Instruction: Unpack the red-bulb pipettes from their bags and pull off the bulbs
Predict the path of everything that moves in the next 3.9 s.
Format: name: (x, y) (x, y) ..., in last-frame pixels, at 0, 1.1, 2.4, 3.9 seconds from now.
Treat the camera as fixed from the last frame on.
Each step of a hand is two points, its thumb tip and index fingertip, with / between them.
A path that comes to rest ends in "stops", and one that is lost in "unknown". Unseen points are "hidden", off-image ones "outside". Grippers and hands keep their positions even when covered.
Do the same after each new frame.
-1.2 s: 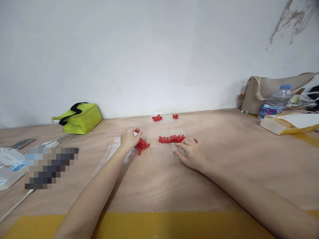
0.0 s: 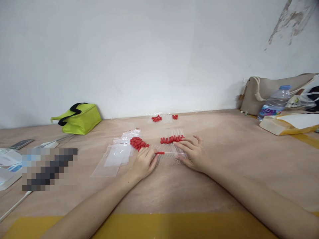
clear glass pipette: (168, 153) (180, 150) hidden hidden
red rubber bulb: (160, 153) (148, 154) hidden hidden
clear glass pipette: (162, 137) (162, 137) (174, 151) (168, 154)
red rubber bulb: (162, 141) (162, 141) (170, 151) (160, 153)
left hand: (156, 155)/(157, 155) (151, 157)/(152, 158) (171, 152)/(171, 145) (157, 155)/(158, 155)
right hand: (177, 155)/(175, 145) (185, 152)/(183, 154) (175, 152)/(170, 149) (175, 156)/(171, 150)

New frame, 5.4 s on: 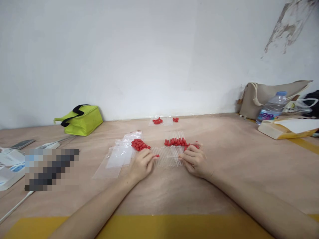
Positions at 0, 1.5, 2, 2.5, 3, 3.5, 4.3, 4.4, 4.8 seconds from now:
red rubber bulb: (157, 156) (151, 138) hidden hidden hidden hidden hidden hidden hidden
clear glass pipette: (166, 139) (166, 139) (167, 139) (166, 147) (171, 159) (173, 164) (176, 154) (174, 155) (172, 156)
red rubber bulb: (166, 143) (166, 143) (166, 141) (156, 149) (163, 159) (166, 164) (147, 136) (146, 137) hidden
left hand: (155, 157)/(157, 157) (156, 139)/(154, 140) (166, 144)/(163, 146) (152, 151)/(153, 150) (163, 162)/(164, 157) (164, 163)/(164, 165) (144, 138)/(147, 134) (145, 138)/(145, 134) (149, 141)/(147, 142)
right hand: (182, 158)/(180, 158) (177, 151)/(179, 151) (184, 150)/(183, 151) (179, 154)/(180, 140) (178, 159)/(176, 159) (179, 165)/(179, 166) (177, 150)/(174, 149) (175, 150)/(172, 150) (169, 158)/(173, 157)

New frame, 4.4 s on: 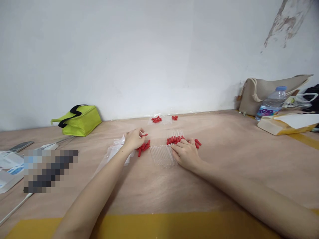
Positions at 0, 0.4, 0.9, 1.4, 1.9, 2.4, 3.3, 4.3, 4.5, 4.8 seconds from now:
clear glass pipette: hidden (168, 137) (168, 137) (168, 137) (169, 153) (169, 159) (179, 151) (164, 155) (163, 155) hidden
red rubber bulb: hidden (168, 142) (168, 142) (168, 140) (161, 156) (161, 160) (156, 163) (140, 139) (140, 140) hidden
left hand: (144, 137)/(144, 133) (149, 140)/(146, 141) (161, 140)/(159, 141) (167, 140)/(164, 144) (157, 159)/(157, 158) (162, 162)/(163, 158) (155, 164)/(158, 163) (146, 139)/(144, 140) (146, 138)/(143, 140) (151, 138)/(150, 139)
right hand: (174, 148)/(171, 149) (169, 156)/(172, 156) (179, 146)/(180, 151) (187, 145)/(184, 146) (176, 158)/(173, 147) (175, 160)/(173, 160) (186, 154)/(183, 154) (159, 163)/(166, 157) (160, 163)/(167, 157) (167, 148)/(170, 147)

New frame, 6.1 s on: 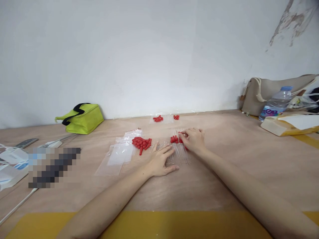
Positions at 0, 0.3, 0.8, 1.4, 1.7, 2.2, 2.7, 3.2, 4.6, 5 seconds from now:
clear glass pipette: (179, 133) (180, 132) (170, 157) (170, 163) (159, 150) (160, 147) (162, 153) hidden hidden hidden
red rubber bulb: (180, 135) (184, 132) (177, 156) (176, 163) (187, 148) (200, 136) (198, 140) (198, 140) hidden hidden
clear glass pipette: hidden hidden hidden hidden hidden hidden hidden hidden (179, 131) (172, 157)
red rubber bulb: hidden hidden hidden hidden hidden hidden hidden hidden (183, 134) (179, 156)
left hand: (178, 169)/(176, 150) (175, 162)/(173, 148) (163, 158)/(164, 158) (162, 161)/(163, 162) (151, 154)/(157, 151) (157, 151)/(160, 151) (165, 165)/(167, 154) (159, 167)/(163, 153) (159, 158)/(161, 149) (165, 159)/(169, 154)
right hand: (181, 133)/(182, 136) (187, 134)/(186, 135) (182, 158)/(179, 156) (180, 164)/(180, 165) (191, 150)/(187, 150) (201, 138)/(202, 137) (197, 141)/(198, 142) (199, 141)/(198, 142) (185, 135)/(188, 140) (183, 157)/(184, 157)

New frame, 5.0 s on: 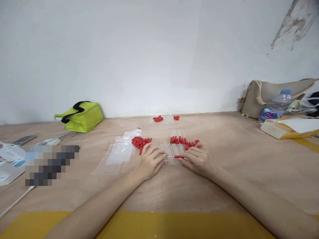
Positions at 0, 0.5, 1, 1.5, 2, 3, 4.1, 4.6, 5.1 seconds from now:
clear glass pipette: (171, 157) (170, 161) (159, 151) (157, 147) (159, 154) hidden hidden hidden hidden
red rubber bulb: (178, 157) (176, 160) (187, 150) (200, 136) (195, 141) hidden hidden hidden hidden
clear glass pipette: hidden hidden hidden hidden hidden (180, 135) (168, 156) (168, 161) (166, 159)
red rubber bulb: hidden hidden hidden hidden hidden (181, 139) (175, 156) (174, 162) (178, 159)
left hand: (165, 159)/(168, 154) (164, 159)/(167, 159) (154, 153)/(157, 151) (153, 150)/(158, 147) (162, 160)/(164, 153) (164, 167)/(164, 148) (162, 158)/(165, 157) (161, 160)/(164, 161) (156, 157)/(160, 158)
right hand: (183, 158)/(184, 158) (178, 161)/(177, 159) (190, 152)/(186, 149) (201, 138)/(203, 137) (196, 141)/(197, 142) (180, 136)/(185, 141) (177, 157)/(176, 155) (176, 162)/(176, 161) (181, 158)/(181, 160)

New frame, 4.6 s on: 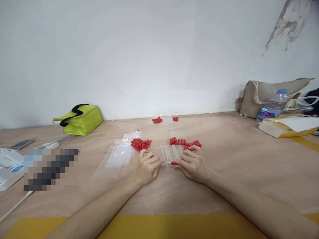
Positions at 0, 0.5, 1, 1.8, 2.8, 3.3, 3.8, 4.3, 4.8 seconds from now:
clear glass pipette: (167, 163) (165, 161) (155, 147) (157, 156) hidden hidden hidden hidden hidden
red rubber bulb: (174, 163) (178, 160) (198, 135) (193, 141) hidden hidden hidden hidden hidden
red-bulb glass pipette: hidden hidden hidden hidden (175, 136) (175, 129) (173, 161) (172, 163) (172, 166)
left hand: (161, 162)/(164, 163) (156, 159)/(160, 160) (151, 152)/(156, 148) (162, 165)/(164, 159) (159, 168)/(161, 157) (154, 162)/(158, 154) (165, 162)/(169, 157) (166, 163)/(167, 163) (164, 164)/(166, 165)
right hand: (176, 164)/(176, 163) (181, 159)/(181, 161) (200, 136)/(200, 133) (194, 141)/(193, 141) (174, 137)/(180, 141) (178, 135)/(181, 142) (183, 161)/(183, 162) (180, 164)/(178, 162) (182, 165)/(180, 167)

